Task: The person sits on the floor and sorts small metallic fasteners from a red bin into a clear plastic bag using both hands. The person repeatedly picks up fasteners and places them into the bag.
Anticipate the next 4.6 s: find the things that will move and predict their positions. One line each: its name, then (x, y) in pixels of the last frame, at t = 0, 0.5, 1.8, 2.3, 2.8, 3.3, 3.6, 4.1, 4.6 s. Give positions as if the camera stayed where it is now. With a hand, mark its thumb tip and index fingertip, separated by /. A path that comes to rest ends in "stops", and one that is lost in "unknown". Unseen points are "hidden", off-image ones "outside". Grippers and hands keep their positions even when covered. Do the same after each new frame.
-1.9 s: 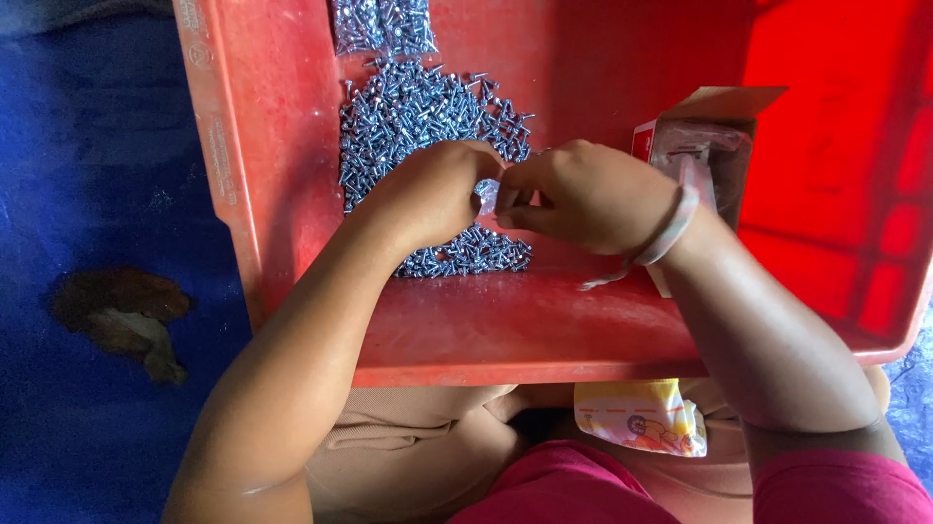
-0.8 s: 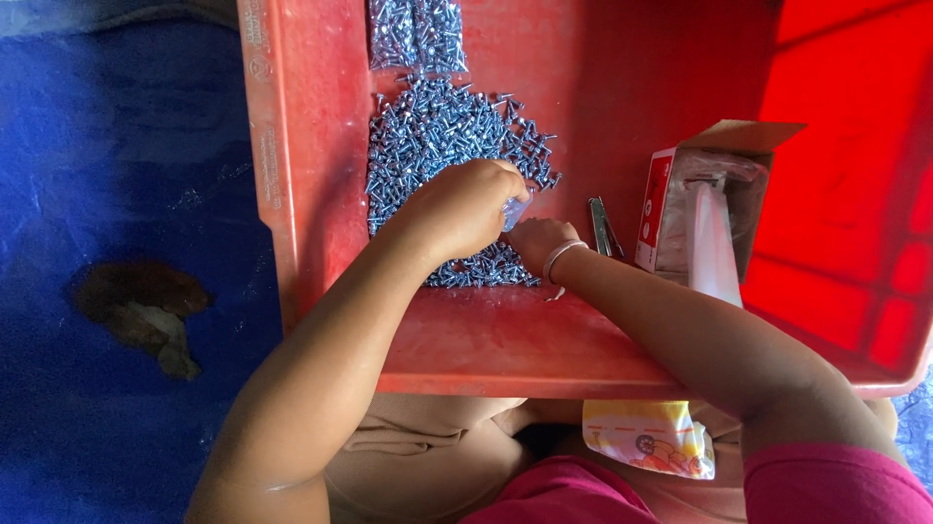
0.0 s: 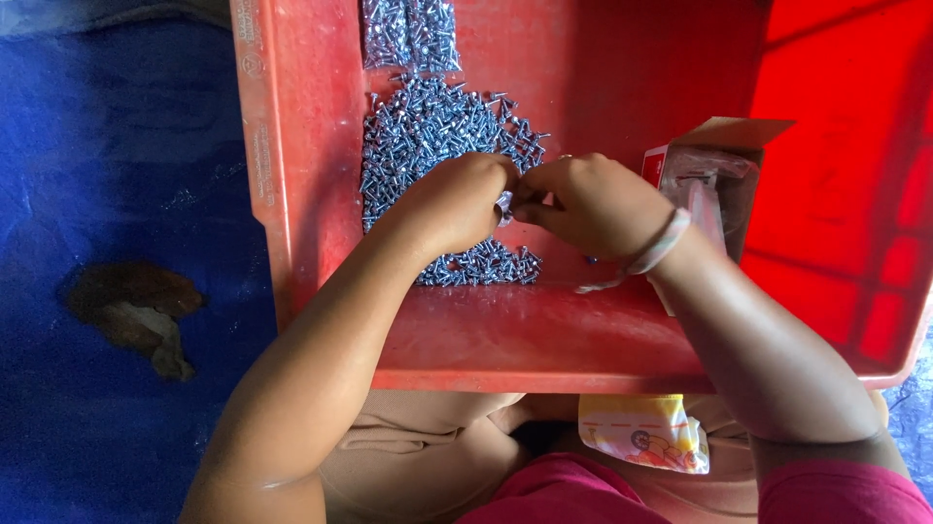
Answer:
left hand: (491, 207)/(517, 190) (489, 201)/(516, 185) (493, 207)/(516, 190) (485, 203)/(508, 199) (485, 194)/(513, 184) (483, 195)/(512, 189) (482, 189)/(513, 185) stops
right hand: (521, 212)/(519, 206) (524, 252)/(521, 265) (527, 207)/(532, 186) (510, 197)/(529, 181) (500, 256)/(512, 249) (493, 255)/(505, 253) (514, 257)/(519, 261) (505, 194)/(509, 178) (528, 259)/(535, 263)

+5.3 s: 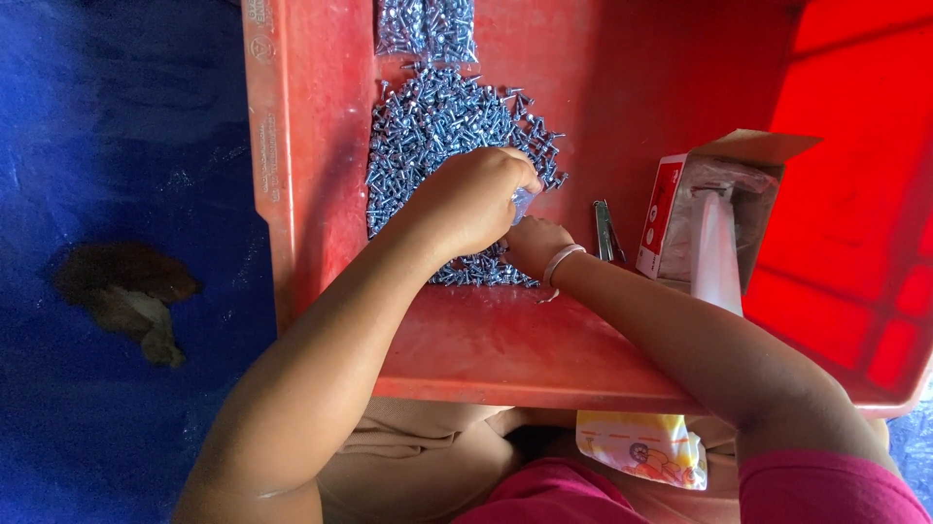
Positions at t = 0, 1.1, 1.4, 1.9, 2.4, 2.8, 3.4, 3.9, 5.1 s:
small clear plastic bag: (520, 204) (519, 202) (521, 208) (522, 217) (525, 208) (528, 214) (517, 216) (514, 223) (521, 218)
left hand: (507, 197)/(534, 188) (507, 205)/(527, 197) (502, 202)/(523, 197) (491, 211)/(523, 202) (502, 199)/(527, 195) (524, 202)/(538, 191) (517, 208)/(534, 233) (508, 212)/(535, 219) (511, 220)/(532, 203)
right hand: (503, 256)/(513, 252) (538, 223)/(533, 203) (543, 218)/(539, 212) (552, 220)/(549, 228) (530, 259)/(526, 264) (510, 273)/(507, 265) (538, 229)/(524, 223) (537, 203)/(546, 226) (520, 249)/(521, 249)

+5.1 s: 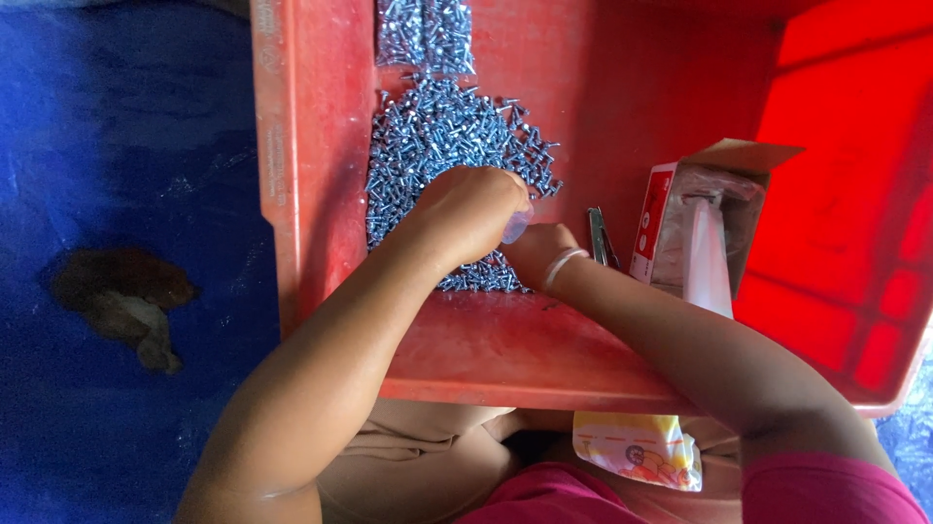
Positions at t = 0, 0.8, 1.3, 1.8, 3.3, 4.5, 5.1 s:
left hand: (507, 227)/(527, 212) (495, 227)/(518, 236) (494, 220)/(528, 218) (489, 226)/(529, 215) (488, 220)/(527, 207) (482, 223)/(515, 213) (485, 214)/(525, 212)
right hand: (515, 257)/(516, 257) (524, 227)/(530, 221) (519, 296)/(518, 300) (490, 288)/(489, 271) (501, 283)/(500, 267) (527, 229)/(534, 221) (516, 288)/(513, 290)

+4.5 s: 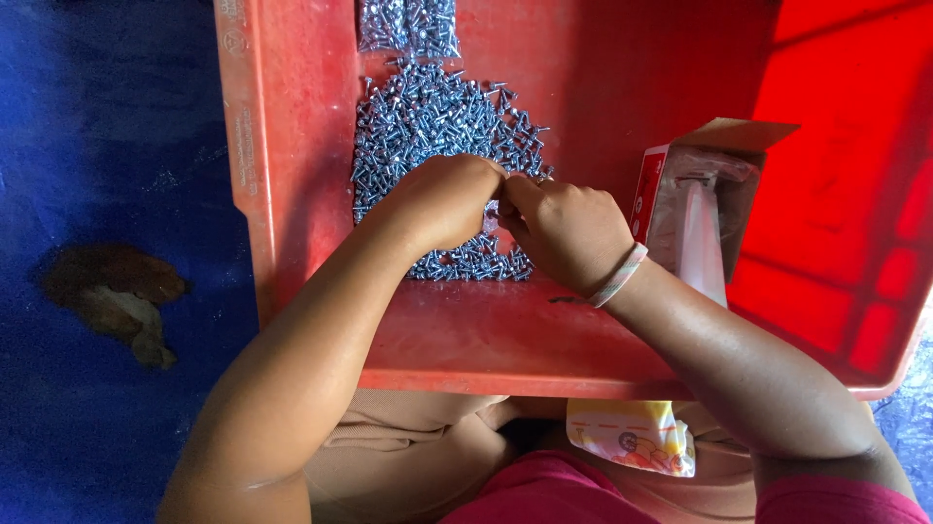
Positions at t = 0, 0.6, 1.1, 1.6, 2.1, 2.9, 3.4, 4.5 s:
left hand: (462, 210)/(496, 200) (465, 200)/(507, 198) (468, 201)/(510, 200) (471, 200)/(514, 200) (485, 204)/(514, 203) (482, 203)/(504, 196) (487, 203)/(515, 192) (478, 207)/(507, 206)
right hand: (510, 215)/(517, 206) (501, 276)/(499, 278) (489, 264)/(475, 260) (513, 276)/(508, 278) (506, 223)/(515, 217) (500, 267)/(488, 260) (505, 255)/(494, 252) (514, 230)/(514, 228)

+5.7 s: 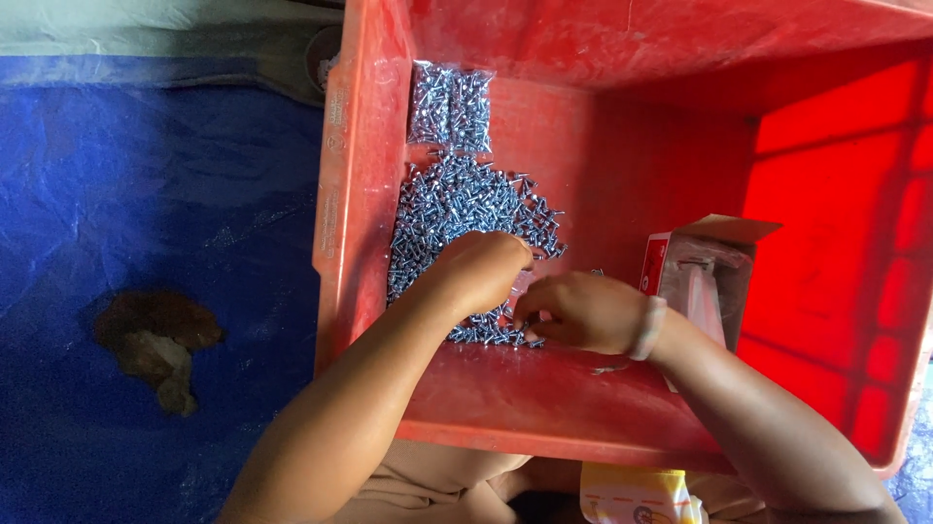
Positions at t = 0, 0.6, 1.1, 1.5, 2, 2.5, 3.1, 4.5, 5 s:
right hand: (527, 337)/(518, 327) (534, 289)/(529, 288) (530, 321)/(521, 322) (515, 321)/(505, 322) (513, 318)/(508, 323) (505, 327)/(504, 320) (530, 291)/(523, 268) (529, 302)/(518, 305) (532, 280)/(522, 279)

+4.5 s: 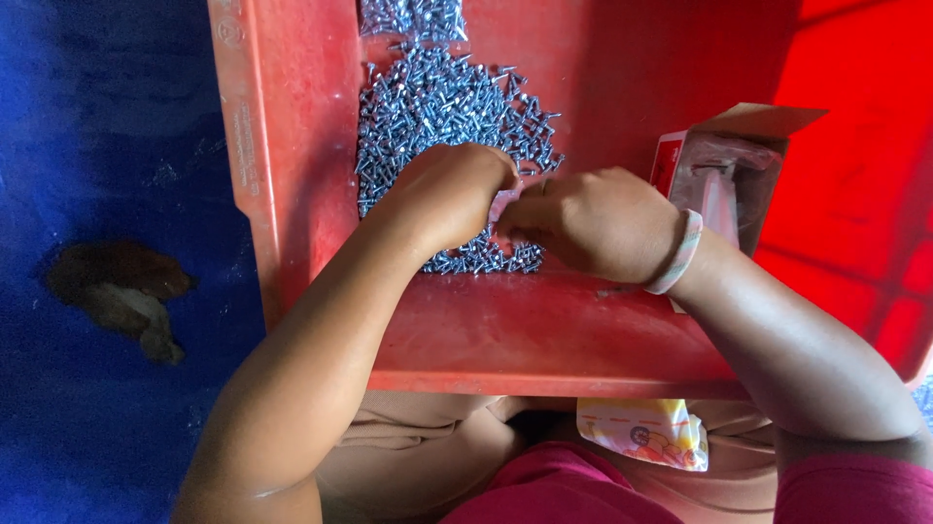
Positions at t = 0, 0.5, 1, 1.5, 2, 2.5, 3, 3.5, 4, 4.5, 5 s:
left hand: (482, 195)/(514, 205) (485, 195)/(509, 200) (472, 198)/(499, 180) (476, 203)/(521, 191) (487, 206)/(520, 213) (476, 200)/(511, 194) (469, 214)/(507, 179) (468, 209)/(500, 202) (471, 208)/(490, 208) (460, 210)/(485, 203) (454, 197)/(499, 195)
right hand: (512, 233)/(500, 237) (515, 205)/(503, 205) (513, 232)/(520, 234) (496, 245)/(501, 245) (515, 215)/(512, 208) (499, 264)/(513, 274) (501, 239)/(497, 241) (493, 272)/(487, 272) (512, 218)/(512, 210) (496, 246)/(484, 244) (509, 251)/(502, 252)

